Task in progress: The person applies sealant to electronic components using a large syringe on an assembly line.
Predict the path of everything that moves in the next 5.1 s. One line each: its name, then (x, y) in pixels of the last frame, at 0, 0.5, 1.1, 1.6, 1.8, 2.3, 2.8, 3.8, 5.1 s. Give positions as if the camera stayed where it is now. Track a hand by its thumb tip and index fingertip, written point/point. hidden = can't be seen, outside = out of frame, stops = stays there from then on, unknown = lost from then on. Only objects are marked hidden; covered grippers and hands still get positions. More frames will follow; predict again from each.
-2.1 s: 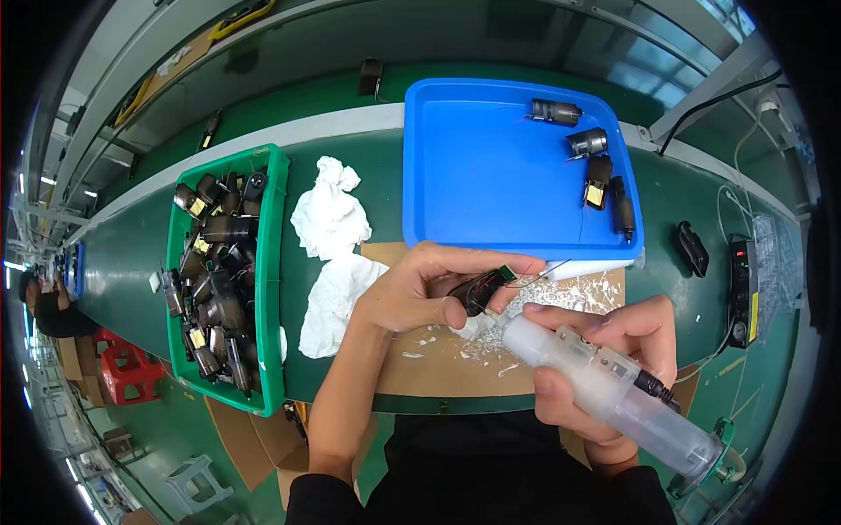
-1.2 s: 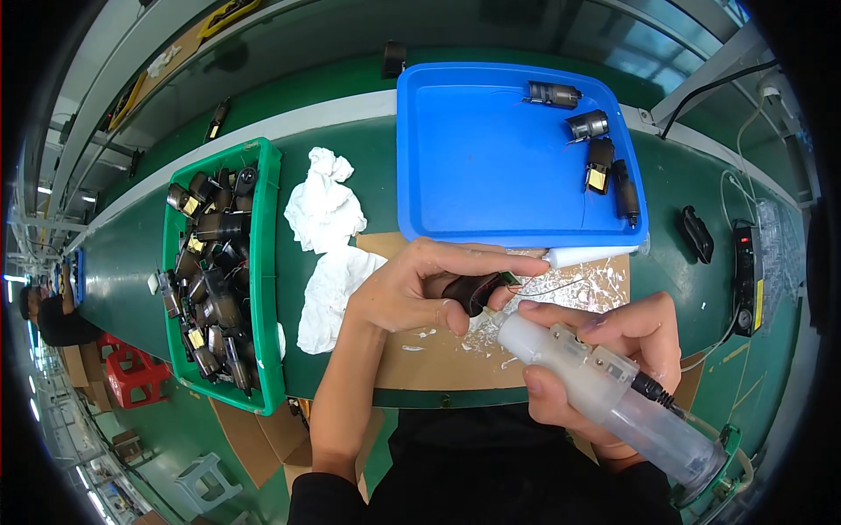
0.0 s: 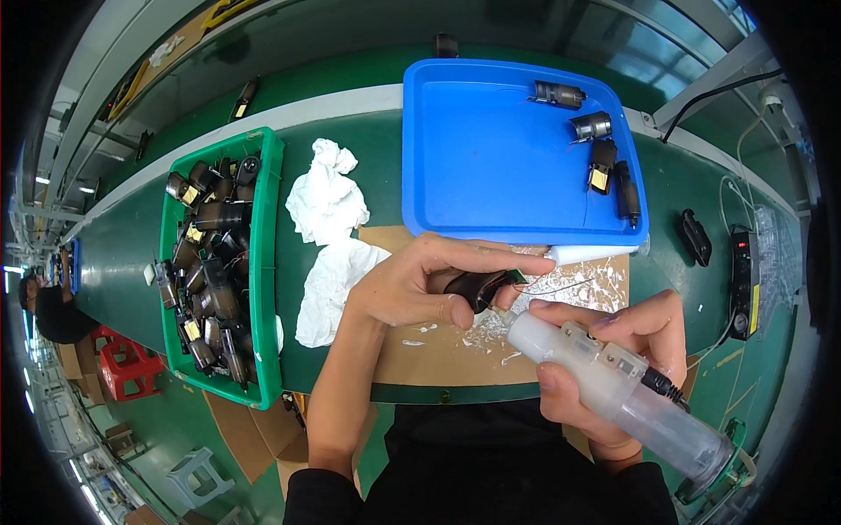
large clear sealant syringe: (618, 396) (619, 398) (604, 357) (593, 374) (594, 373) (587, 401) (571, 429) (622, 315) (602, 399)
dark component with circuit board: (481, 286) (475, 279) (199, 172) hidden hidden hidden hidden hidden hidden
dark component with yellow pad: (246, 98) (246, 98) (246, 98) hidden hidden hidden (468, 146) (398, 168) (466, 291)
dark component with yellow pad: (447, 46) (447, 46) (447, 46) (447, 46) (481, 34) (531, 22) (486, 158) stops
left hand: (467, 338)/(531, 264) (460, 336)/(528, 259) (218, 167)/(210, 134) (421, 36)/(379, 33) (528, 58)/(488, 32) (514, 39)/(524, 3) (463, 152)/(483, 120) (362, 147)/(423, 140) (449, 348)/(516, 271)
right hand: (531, 381)/(600, 324) (552, 411)/(630, 339) (560, 338)/(578, 307) (551, 354)/(572, 323) (553, 354)/(575, 320) (550, 363)/(571, 317) (548, 384)/(555, 376) (570, 280)/(588, 260) (507, 372)/(577, 332)

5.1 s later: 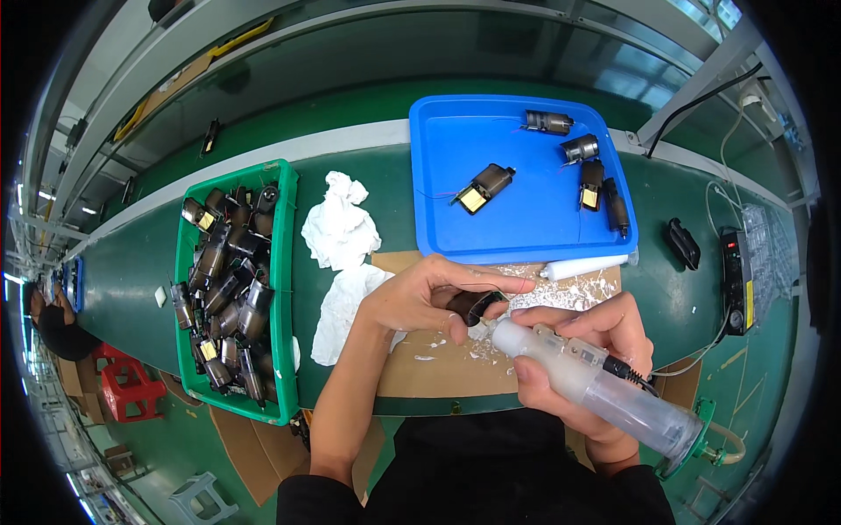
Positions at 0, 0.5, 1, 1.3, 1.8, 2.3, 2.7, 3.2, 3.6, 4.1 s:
large clear sealant syringe: (598, 386) (596, 391) (597, 386) (600, 385) (602, 386) (617, 383) (604, 352) (606, 358) (653, 354) (633, 386)
dark component with yellow pad: (473, 304) (476, 308) (476, 308) (478, 308) (479, 308) (473, 280) (227, 230) hidden hidden hidden
dark component with yellow pad: (485, 186) (485, 186) (485, 186) (485, 186) (485, 186) (485, 186) (485, 186) (505, 175) (418, 196) (500, 282)
left hand: (460, 355)/(515, 285) (469, 356)/(519, 292) (463, 359)/(520, 290) (469, 361)/(522, 289) (466, 356)/(522, 287) (476, 312)/(515, 263) (239, 223)/(222, 185) (494, 187)/(499, 151) (397, 163)/(422, 128) (478, 298)/(538, 255)
right hand: (513, 369)/(571, 331) (509, 368)/(564, 330) (516, 369)/(570, 330) (515, 368)/(571, 331) (521, 369)/(574, 335) (567, 373)/(611, 331) (559, 335)/(579, 313) (563, 339)/(586, 313) (610, 322)/(644, 285) (555, 369)/(615, 324)

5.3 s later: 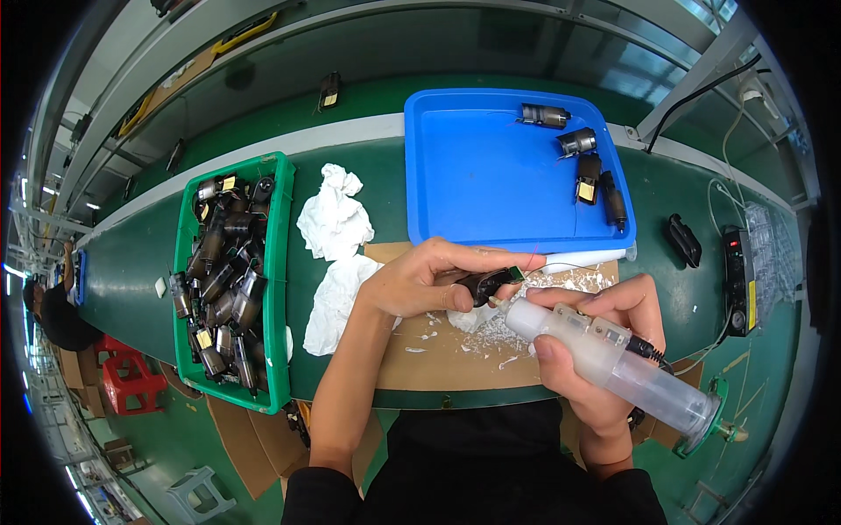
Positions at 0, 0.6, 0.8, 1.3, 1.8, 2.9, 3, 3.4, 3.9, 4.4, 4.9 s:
large clear sealant syringe: (611, 367) (609, 373) (611, 374) (613, 373) (608, 371) (611, 396) (615, 383) (600, 311) (625, 393) (588, 393) (582, 394)
dark component with yellow pad: (328, 91) (328, 91) (328, 91) (328, 91) (328, 91) (418, 82) (401, 71) (370, 168) (451, 269) (462, 298) (465, 297)
left hand: (472, 333)/(526, 260) (484, 320)/(527, 257) (479, 319)/(527, 260) (474, 320)/(528, 263) (478, 320)/(526, 258) (408, 87)/(423, 74) (395, 80)/(397, 62) (357, 127)/(385, 121) (424, 274)/(494, 212) (455, 349)/(517, 276) (461, 350)/(518, 278)
right hand: (531, 346)/(588, 307) (530, 346)/(588, 307) (534, 349)/(592, 311) (534, 352)/(590, 313) (532, 355)/(590, 313) (568, 374)/(590, 350) (571, 358)/(595, 336) (551, 288)/(569, 276) (560, 375)/(614, 321) (503, 373)/(569, 330) (496, 373)/(561, 331)

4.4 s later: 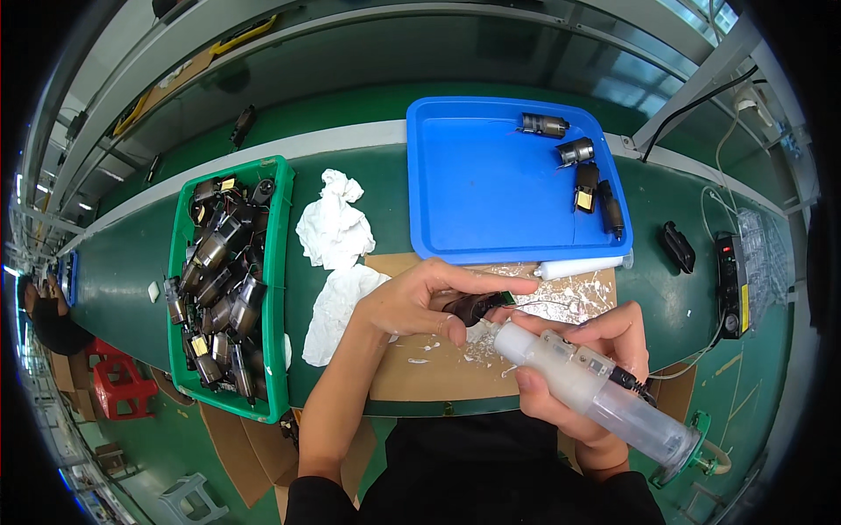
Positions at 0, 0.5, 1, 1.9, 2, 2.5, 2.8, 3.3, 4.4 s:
large clear sealant syringe: (597, 396) (590, 397) (591, 398) (594, 400) (594, 399) (612, 394) (598, 346) (624, 372) (625, 340)
dark component with yellow pad: (474, 307) (476, 306) (476, 308) (476, 312) (477, 311) (458, 291) (276, 316) hidden hidden
dark component with yellow pad: (243, 126) (243, 126) (243, 126) (243, 126) (243, 126) (243, 126) (243, 126) hidden (435, 211)
left hand: (464, 357)/(521, 284) (468, 358)/(522, 286) (467, 363)/(522, 289) (464, 364)/(523, 293) (462, 362)/(520, 296) (472, 336)/(509, 259) (314, 324)/(298, 261) (344, 110)/(328, 81) (399, 185)/(456, 168)
right hand: (514, 379)/(576, 336) (506, 380)/(568, 338) (505, 382)/(570, 339) (509, 388)/(572, 342) (511, 389)/(573, 342) (554, 383)/(602, 336) (555, 334)/(580, 316) (576, 355)/(605, 336) (570, 313)/(605, 284)

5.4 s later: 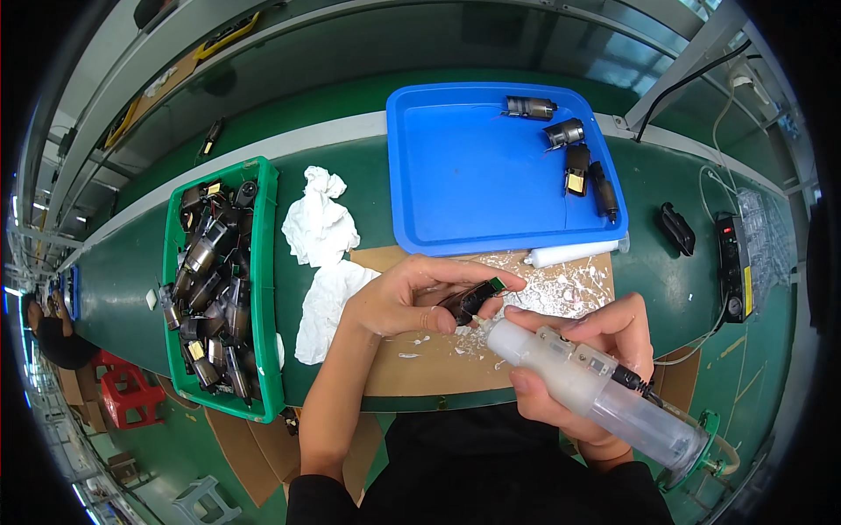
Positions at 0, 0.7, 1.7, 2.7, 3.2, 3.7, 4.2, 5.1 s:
large clear sealant syringe: (597, 394) (592, 407) (596, 405) (602, 348) (589, 351) (610, 361) (600, 312) (600, 389)
dark component with yellow pad: (470, 301) (464, 306) (463, 309) (316, 327) hidden hidden hidden hidden
dark component with yellow pad: (210, 138) (210, 138) (210, 138) (210, 138) (210, 138) (327, 62) (422, 210) (476, 302)
left hand: (453, 339)/(504, 276) (460, 349)/(505, 292) (463, 355)/(513, 295) (360, 339)/(356, 273) (308, 127)/(295, 113) (315, 84)/(292, 56) (340, 178)/(406, 161) (446, 329)/(501, 278)
right hand: (509, 385)/(571, 331) (504, 395)/(569, 342) (507, 396)/(572, 340) (551, 339)/(582, 306) (538, 338)/(563, 301) (559, 342)/(588, 304) (547, 289)/(575, 257) (512, 376)/(571, 325)

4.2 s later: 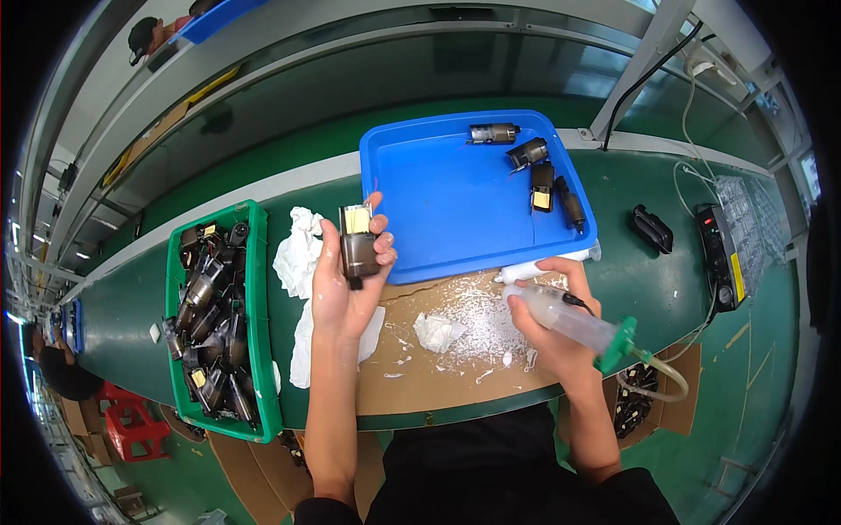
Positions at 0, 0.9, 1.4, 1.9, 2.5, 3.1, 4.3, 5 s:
large clear sealant syringe: (568, 319) (555, 388) (555, 385) (554, 383) (557, 380) (571, 381) (587, 376) (578, 326)
dark component with yellow pad: (359, 241) (420, 315) (423, 319) (424, 317) (429, 319) (403, 319) hidden hidden
dark component with yellow pad: (494, 134) (494, 134) (494, 134) (494, 134) (494, 134) (494, 134) hidden (365, 228)
left hand: (316, 218)/(373, 198) (409, 343)/(464, 296) (414, 349)/(465, 302) (414, 342)/(466, 303) (421, 349)/(467, 304) (417, 340)/(458, 301) (495, 139)/(502, 121) (334, 206)/(370, 184)
right hand: (514, 302)/(538, 270) (468, 381)/(524, 331) (472, 380)/(527, 333) (474, 378)/(528, 332) (480, 376)/(532, 328) (508, 383)/(557, 325) (536, 355)/(563, 314) (527, 307)/(553, 273)

